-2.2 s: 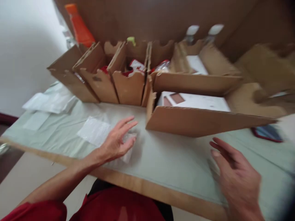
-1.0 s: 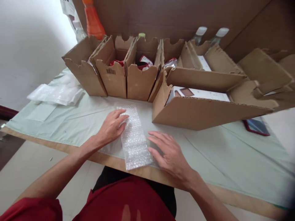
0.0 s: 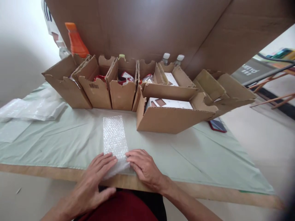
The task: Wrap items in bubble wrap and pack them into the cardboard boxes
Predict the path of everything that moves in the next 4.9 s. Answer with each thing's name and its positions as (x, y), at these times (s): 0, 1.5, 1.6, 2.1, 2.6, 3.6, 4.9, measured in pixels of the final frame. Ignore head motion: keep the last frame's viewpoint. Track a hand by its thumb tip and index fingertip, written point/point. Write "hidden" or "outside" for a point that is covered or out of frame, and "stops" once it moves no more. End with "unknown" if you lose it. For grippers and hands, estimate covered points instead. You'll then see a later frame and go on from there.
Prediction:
bubble wrap strip: (115, 142) (111, 140) (111, 141) (113, 142) (116, 152) (156, 93) (148, 104)
left hand: (112, 181)/(118, 161) (106, 148)/(108, 142) (106, 151)/(106, 144) (105, 142)/(103, 135) (113, 158)/(117, 150) (123, 159)/(128, 150) (140, 130)/(134, 109)
right hand: (131, 162)/(126, 163) (119, 155)/(114, 150) (119, 154)/(114, 152) (120, 151)/(116, 147) (123, 161)/(122, 150) (160, 85)/(163, 88) (206, 119)/(209, 113)

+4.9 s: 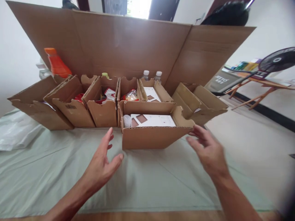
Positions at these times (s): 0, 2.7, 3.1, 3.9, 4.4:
bubble wrap strip: (127, 121) (181, 154) (179, 132) hidden hidden
cardboard box with white carton: (153, 128) (204, 142) (199, 128) (191, 111) (187, 108)
left hand: (120, 152)/(113, 128) (173, 179)/(165, 156) (179, 158)/(163, 138) (175, 135)/(161, 124) (147, 187)/(153, 173)

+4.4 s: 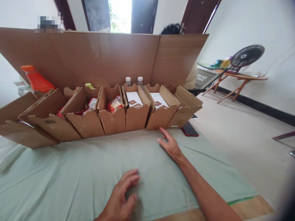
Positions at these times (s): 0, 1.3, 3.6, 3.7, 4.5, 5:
cardboard box with white carton: (136, 107) (170, 164) (116, 132) stops
bubble wrap strip: hidden hidden (34, 194) (37, 194) (56, 209) (65, 213)
left hand: (134, 192)/(140, 177) (132, 171)/(127, 146) outside/(34, 220) outside/(19, 213) (23, 216)/(34, 192) outside/(53, 209)
right hand: (157, 138)/(158, 128) (190, 210)/(193, 188) (110, 201)/(95, 196) (96, 202)/(74, 202) (106, 203)/(97, 209) (102, 214)/(93, 219)

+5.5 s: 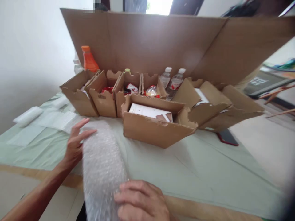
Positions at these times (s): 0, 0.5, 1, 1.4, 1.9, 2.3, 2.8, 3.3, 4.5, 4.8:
bubble wrap strip: (102, 169) (95, 152) (96, 147) (94, 151) (96, 156) (97, 153) (104, 162) (99, 170) (141, 182) (199, 113)
left hand: (90, 138)/(93, 133) (76, 183)/(89, 159) (87, 164)/(88, 148) (83, 173)/(88, 162) (85, 175)/(90, 163) (84, 167)/(85, 156) (92, 168)/(97, 159) (94, 168)/(94, 150) (134, 190)/(143, 154) (127, 163)/(132, 141)
right hand: (122, 220)/(114, 218) (102, 183)/(96, 185) (103, 175)/(99, 168) (102, 167)/(97, 163) (103, 168)/(98, 164) (102, 167)/(99, 162) (108, 156)/(111, 153) (100, 173)/(100, 168) (148, 186)/(140, 183) (196, 116)/(196, 109)

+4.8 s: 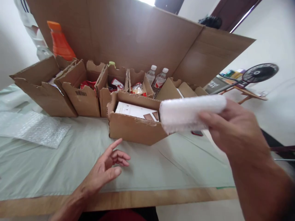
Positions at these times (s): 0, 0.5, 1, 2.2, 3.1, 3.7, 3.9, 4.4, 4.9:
cardboard box with white carton: (137, 120) (137, 120) (137, 120) (156, 129) (160, 142) (181, 139) (181, 137) (170, 120) (166, 105)
bubble wrap strip: (191, 113) (166, 112) (163, 116) (182, 126) (187, 144) (190, 153) (187, 151) hidden hidden
left hand: (120, 169)/(123, 142) (124, 172)/(129, 159) (127, 170)/(130, 160) (121, 153)/(116, 137) (140, 190)/(130, 163) (152, 140)/(144, 122) (162, 163)/(156, 136) (150, 140)/(149, 127) (153, 129)/(145, 116)
right hand: (189, 116)/(187, 108) (166, 112)/(166, 110) (162, 117)/(163, 120) (177, 150)/(172, 145) (186, 145)/(179, 133) (191, 175)/(197, 162) (184, 160)/(183, 153) (175, 141)/(172, 138) (167, 137)/(162, 135)

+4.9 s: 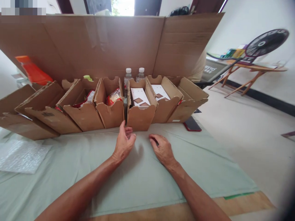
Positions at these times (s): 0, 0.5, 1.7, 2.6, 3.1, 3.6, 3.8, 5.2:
cardboard box with white carton: (141, 106) (136, 97) stops
cardboard box with snack bag: (111, 103) (111, 103) (163, 155) (124, 121) (115, 123) stops
bubble wrap strip: (22, 155) (22, 155) (22, 155) (22, 155) (22, 155) (77, 157) (102, 171) (86, 183)
left hand: (133, 133)/(125, 121) (133, 137)/(126, 120) (95, 175)/(95, 152) (95, 148)/(94, 136) (13, 176)/(19, 163) (61, 199)/(74, 172) outside/(106, 198) (70, 139)/(72, 130)
right hand: (152, 139)/(148, 138) (152, 140)/(148, 139) (203, 193)/(207, 168) unknown

